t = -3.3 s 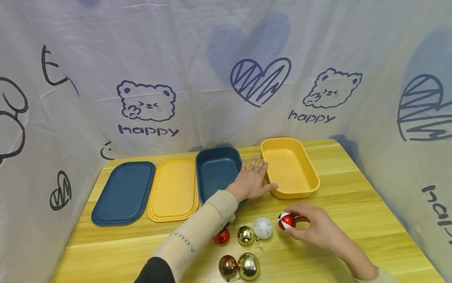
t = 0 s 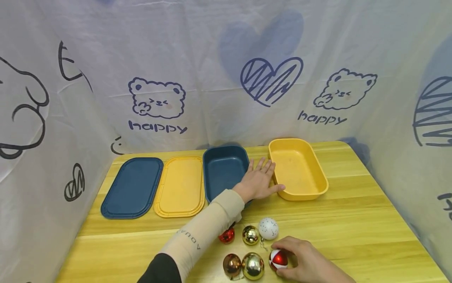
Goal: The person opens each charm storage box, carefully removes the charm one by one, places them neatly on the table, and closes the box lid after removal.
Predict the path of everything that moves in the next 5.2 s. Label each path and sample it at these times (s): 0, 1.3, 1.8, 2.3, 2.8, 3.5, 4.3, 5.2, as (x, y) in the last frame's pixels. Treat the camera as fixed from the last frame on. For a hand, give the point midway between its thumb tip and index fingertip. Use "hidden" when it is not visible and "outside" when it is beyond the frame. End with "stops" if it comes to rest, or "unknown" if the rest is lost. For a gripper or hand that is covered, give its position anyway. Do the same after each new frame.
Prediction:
right hand: (268, 255) (270, 246) (271, 228) (263, 201) (253, 181) (247, 175) stops

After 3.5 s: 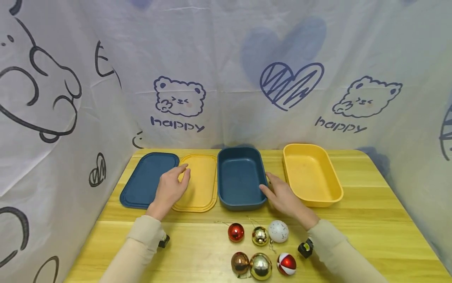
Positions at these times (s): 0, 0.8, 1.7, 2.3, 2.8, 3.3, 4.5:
left hand: (189, 166) (143, 175) (128, 187) (126, 191) (126, 192) (124, 195) (127, 173)

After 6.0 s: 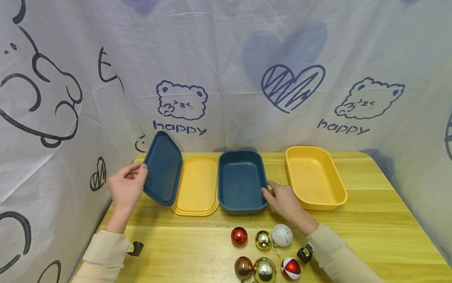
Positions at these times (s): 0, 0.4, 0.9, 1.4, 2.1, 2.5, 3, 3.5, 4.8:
dark blue box lid: (162, 168) (172, 168) (182, 168) (188, 167) (191, 169) (193, 169) (195, 169) (195, 170) (199, 171)
left hand: (148, 163) (158, 163) (168, 162) (175, 163) (178, 164) (179, 164) (182, 165) (183, 166) (189, 167)
right hand: (260, 186) (260, 185) (261, 184) (262, 181) (253, 163) (235, 153) (217, 143) (196, 142) (195, 144)

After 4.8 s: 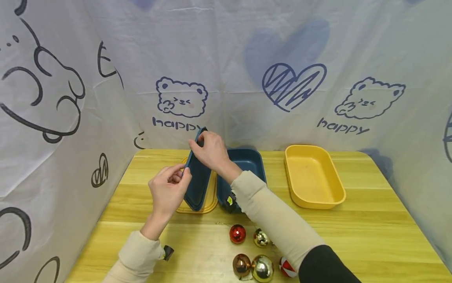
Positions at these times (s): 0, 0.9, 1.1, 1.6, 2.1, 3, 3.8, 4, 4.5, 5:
dark blue box lid: (198, 170) (202, 168) (204, 168) (210, 167) (215, 168) (222, 174) (225, 174) (228, 175) (232, 176) (238, 177)
left hand: (189, 166) (198, 166) (201, 168) (212, 172) (216, 174) (203, 176) (206, 177) (206, 176) (209, 173) (215, 173)
right hand: (195, 143) (203, 143) (207, 143) (215, 145) (222, 147) (234, 151) (241, 152) (245, 153) (252, 160) (257, 160)

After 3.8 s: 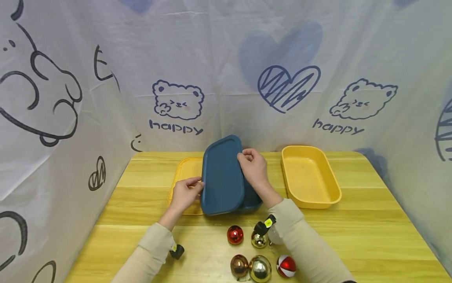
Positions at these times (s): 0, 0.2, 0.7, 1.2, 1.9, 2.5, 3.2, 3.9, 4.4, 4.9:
dark blue box lid: (222, 175) (225, 176) (229, 177) (236, 178) (238, 177) stops
left hand: (203, 178) (203, 178) (206, 175) (212, 174) (216, 173) stops
right hand: (237, 153) (241, 155) (249, 161) (254, 161) stops

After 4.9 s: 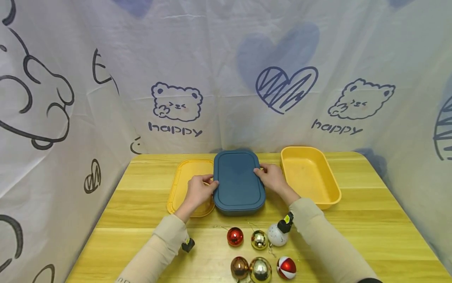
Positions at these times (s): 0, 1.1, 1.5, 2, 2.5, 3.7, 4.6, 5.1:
left hand: (215, 176) (215, 176) (215, 176) (216, 176) (216, 177) (205, 177) (177, 180) (172, 186)
right hand: (253, 165) (253, 165) (255, 164) (255, 165) (258, 167) (315, 163) (325, 171) (326, 172)

